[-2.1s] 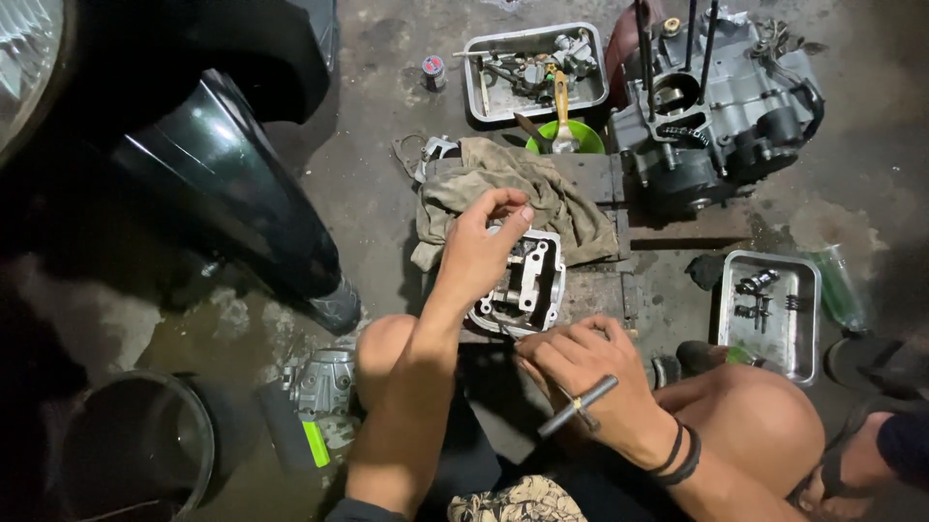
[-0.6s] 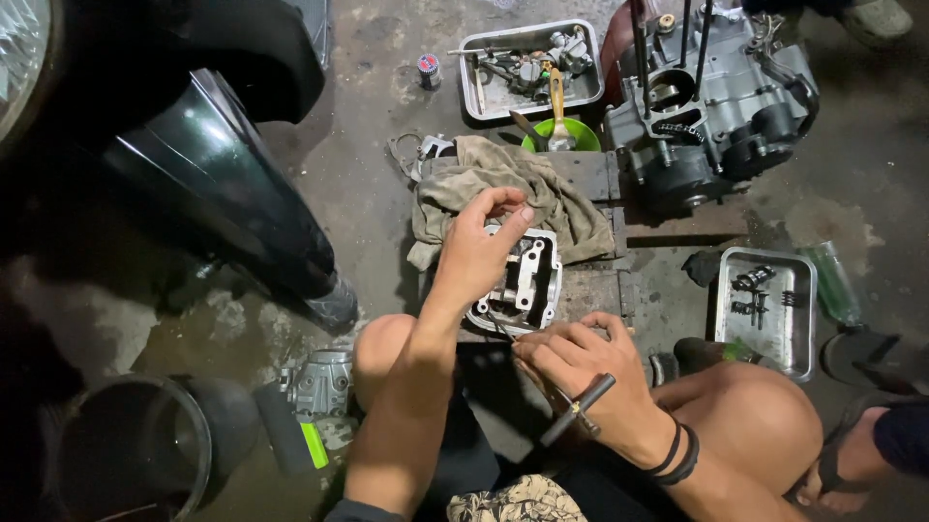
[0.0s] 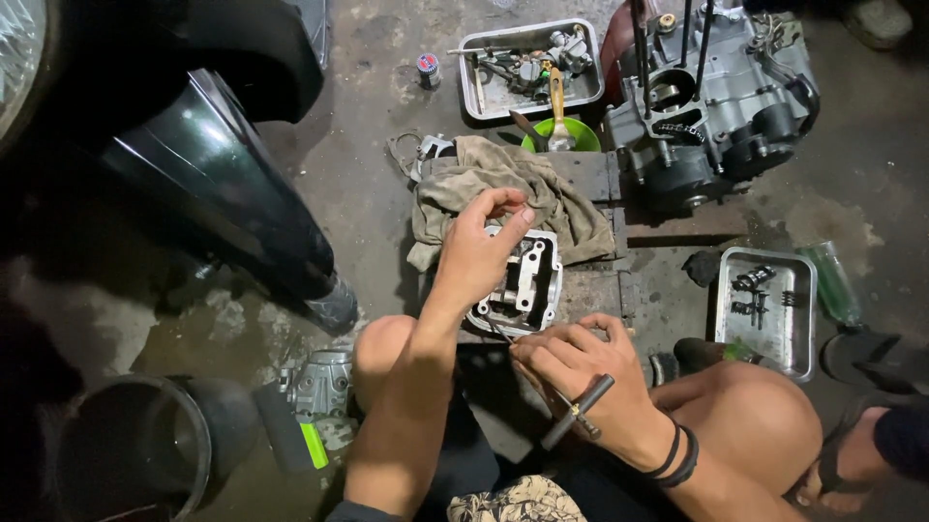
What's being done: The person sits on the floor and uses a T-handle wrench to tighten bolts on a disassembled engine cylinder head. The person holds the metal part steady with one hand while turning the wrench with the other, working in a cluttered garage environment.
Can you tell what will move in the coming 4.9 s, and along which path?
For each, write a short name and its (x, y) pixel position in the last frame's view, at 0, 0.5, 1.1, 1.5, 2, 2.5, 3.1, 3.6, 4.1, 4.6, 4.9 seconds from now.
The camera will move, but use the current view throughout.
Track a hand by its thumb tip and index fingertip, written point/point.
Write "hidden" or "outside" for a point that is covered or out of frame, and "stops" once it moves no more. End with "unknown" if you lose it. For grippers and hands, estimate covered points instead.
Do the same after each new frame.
metal T-handle wrench: (555, 387) (552, 383) (558, 383) (554, 382) (560, 380) (558, 377) (573, 375) (579, 353) (570, 371) (565, 377) (576, 364)
left hand: (524, 218)/(522, 202) (527, 219)/(524, 202) (527, 219)/(522, 202) (527, 220)/(523, 202) (527, 220)/(522, 203) (526, 221)/(523, 202) (527, 222)/(523, 205) (536, 219)/(526, 206) (529, 229)/(524, 214) (531, 230)/(524, 213) (542, 226)/(529, 213)
right hand: (523, 368)/(517, 350) (525, 368)/(519, 348) (525, 359)/(525, 348) (525, 362)/(524, 349) (524, 359)/(524, 346) (527, 356)/(527, 348) (540, 363)/(533, 354) (541, 336)/(533, 334) (535, 360)/(529, 344) (534, 369)/(526, 348) (541, 351)/(536, 351)

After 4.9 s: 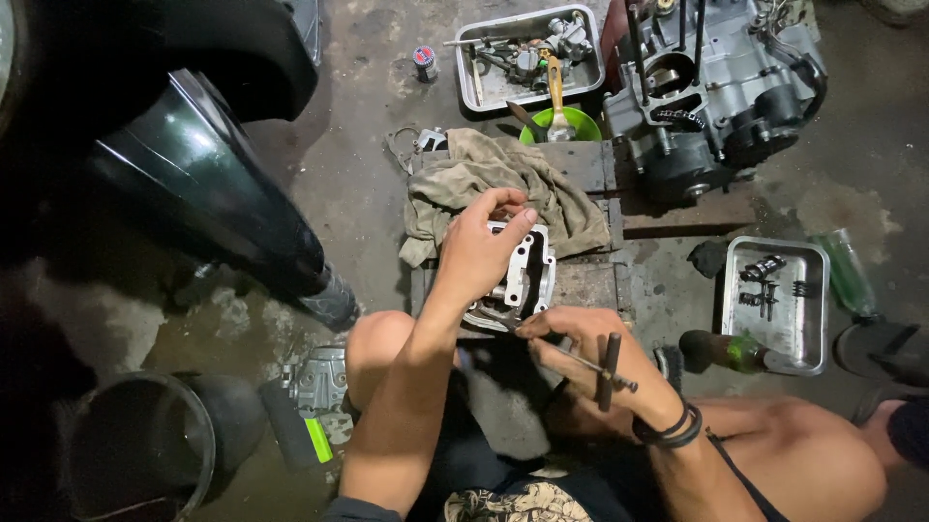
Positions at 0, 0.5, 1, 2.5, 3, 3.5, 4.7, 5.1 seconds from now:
metal T-handle wrench: (572, 355) (549, 380) (562, 391) (586, 347) (570, 351) (557, 370) (573, 344) (562, 342)
right hand: (536, 343)/(532, 343) (520, 362)/(513, 340) (538, 371)/(527, 357) (553, 337)/(548, 325) (553, 346)/(538, 321) (540, 361)/(527, 334) (546, 337)/(538, 317) (541, 325)/(529, 310)

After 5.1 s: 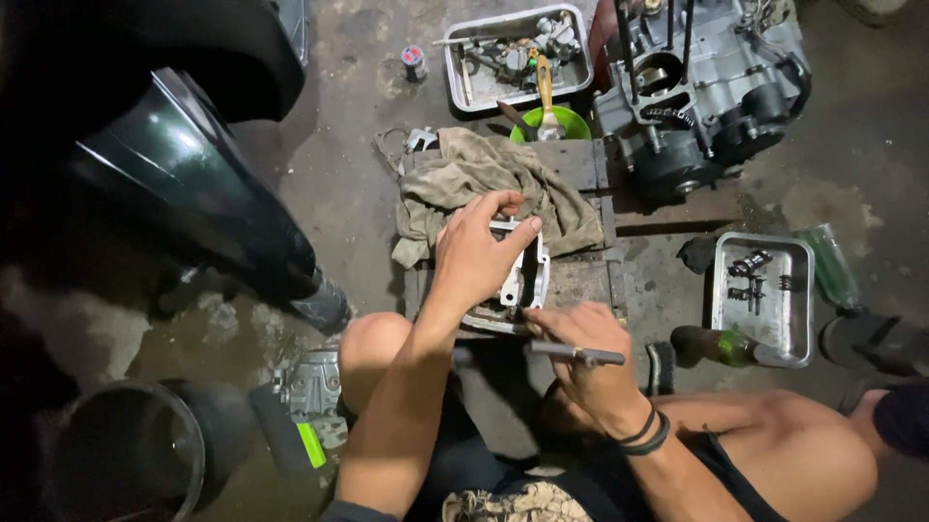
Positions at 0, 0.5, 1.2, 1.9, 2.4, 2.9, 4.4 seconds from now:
metal T-handle wrench: (557, 342) (556, 330) (555, 331) (556, 338) (712, 303) (687, 304) (611, 357)
left hand: (537, 225)/(520, 204) (536, 224)/(518, 204) (539, 225)/(521, 203) (538, 224)/(519, 203) (525, 215)/(518, 236) (577, 278)/(581, 267) (499, 264)/(475, 213)
right hand: (536, 325)/(524, 311) (530, 316)/(528, 317) (531, 312)/(531, 319) (532, 316)/(526, 315) (711, 293)/(699, 287) (658, 295)/(650, 292) (580, 337)/(562, 326)

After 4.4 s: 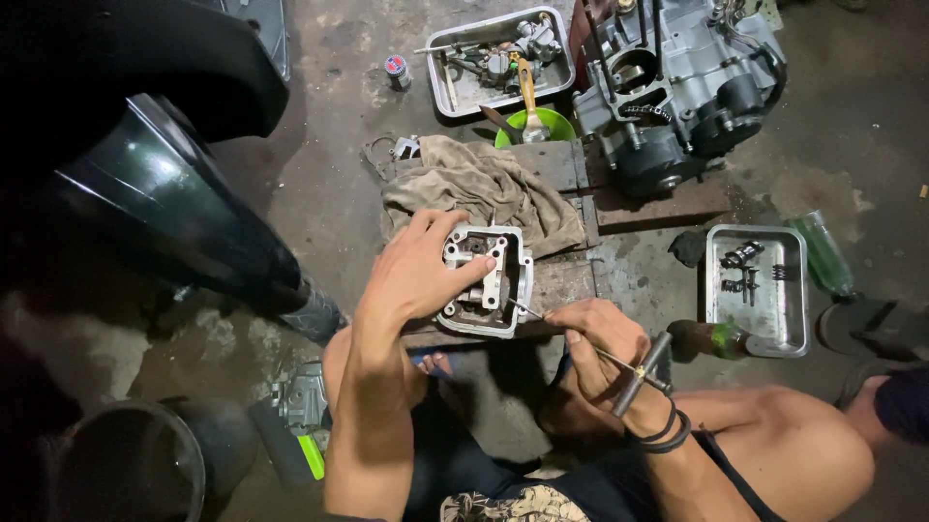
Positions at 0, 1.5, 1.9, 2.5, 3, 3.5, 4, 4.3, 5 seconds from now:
metal T-handle wrench: (601, 352) (570, 317) (558, 314) (557, 317) (561, 315) (551, 312) (548, 312) (553, 325) (544, 322)
left hand: (487, 265)/(463, 216) (510, 252)/(458, 239) (504, 252)/(457, 236) (495, 251)/(450, 238) stops
right hand: (569, 334)/(551, 323) (536, 285)/(537, 283) (531, 289)/(531, 291) (528, 288)/(529, 286) (530, 284)/(526, 285) (526, 286)/(523, 283) stops

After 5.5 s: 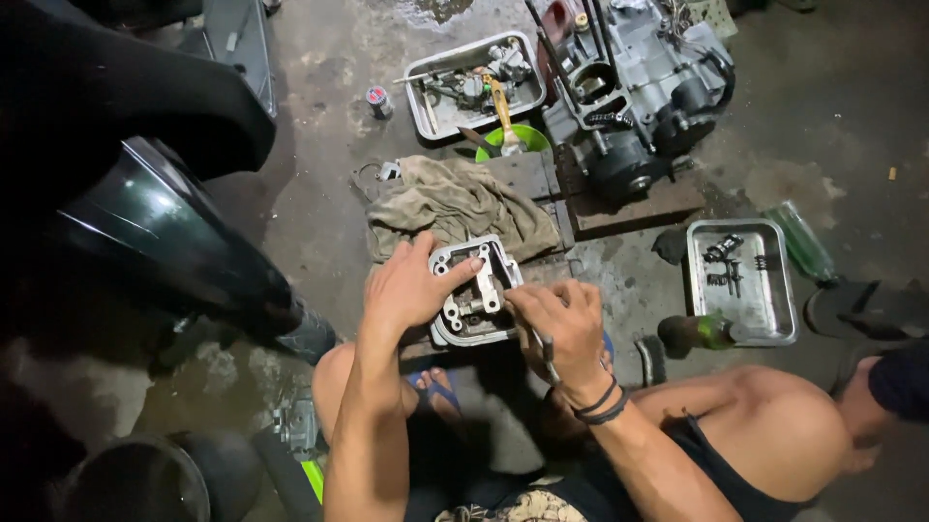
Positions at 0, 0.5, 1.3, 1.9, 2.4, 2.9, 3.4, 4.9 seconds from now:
metal T-handle wrench: (533, 332) (537, 328) (531, 327) (535, 330) (532, 322) (624, 292) (625, 294) (655, 375)
silver engine cylinder head: (473, 291) (474, 290) (475, 292) (475, 296) (472, 294) (478, 299) (490, 302) (473, 286)
left hand: (478, 262)/(434, 258) (478, 263)/(436, 255) (480, 264)/(436, 257) (480, 269)/(437, 264) (478, 265)/(433, 261) (481, 277)/(433, 266) (508, 295)/(456, 262) (486, 309)/(439, 261)
right hand: (506, 298)/(505, 290) (509, 293)/(508, 291) (507, 297)/(503, 293) (513, 300)/(508, 296) (509, 291)/(509, 291) (601, 268)/(581, 271) (606, 268)/(582, 266) (620, 363)/(603, 359)

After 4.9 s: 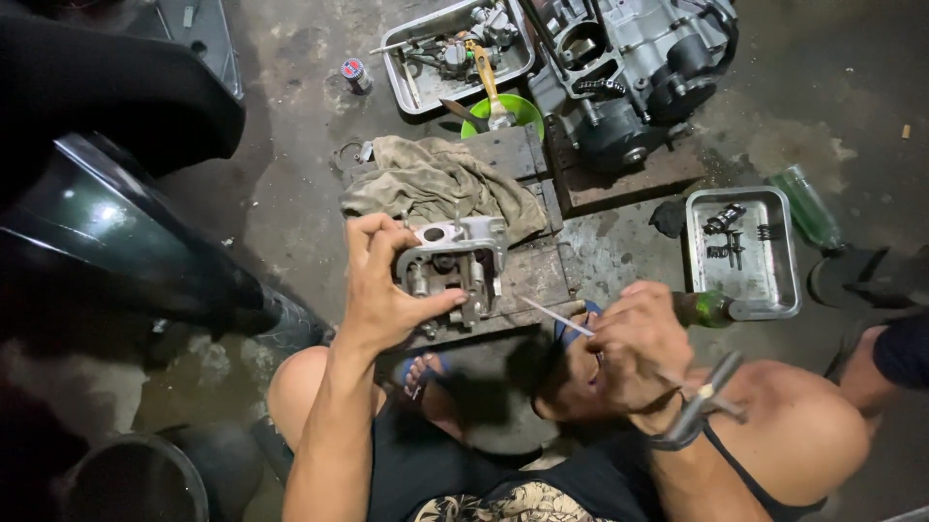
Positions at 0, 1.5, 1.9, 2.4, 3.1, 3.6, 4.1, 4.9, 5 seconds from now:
metal T-handle wrench: (644, 362) (543, 354) (552, 333) (551, 337) (537, 341) (548, 341) (526, 370) (598, 315) (599, 323)
silver engine cylinder head: (451, 271) (465, 264) (465, 264) (465, 262) (466, 262) (475, 266) (456, 275) (462, 274) (467, 277)
left hand: (466, 295)/(414, 246) (465, 271)/(441, 228) (469, 264)/(440, 226) (469, 259)/(440, 222) (470, 258)/(443, 220) (443, 259)/(437, 191) (480, 274)/(435, 233) (482, 256)/(438, 228) (487, 254)/(440, 234)
right hand: (607, 352)/(590, 345) (502, 330)/(513, 345) (516, 309)/(524, 334) (511, 316)/(529, 341) (501, 316)/(517, 336) (516, 323)/(524, 336) (502, 347)/(514, 342) (546, 303)/(536, 302) (556, 311)/(544, 303)

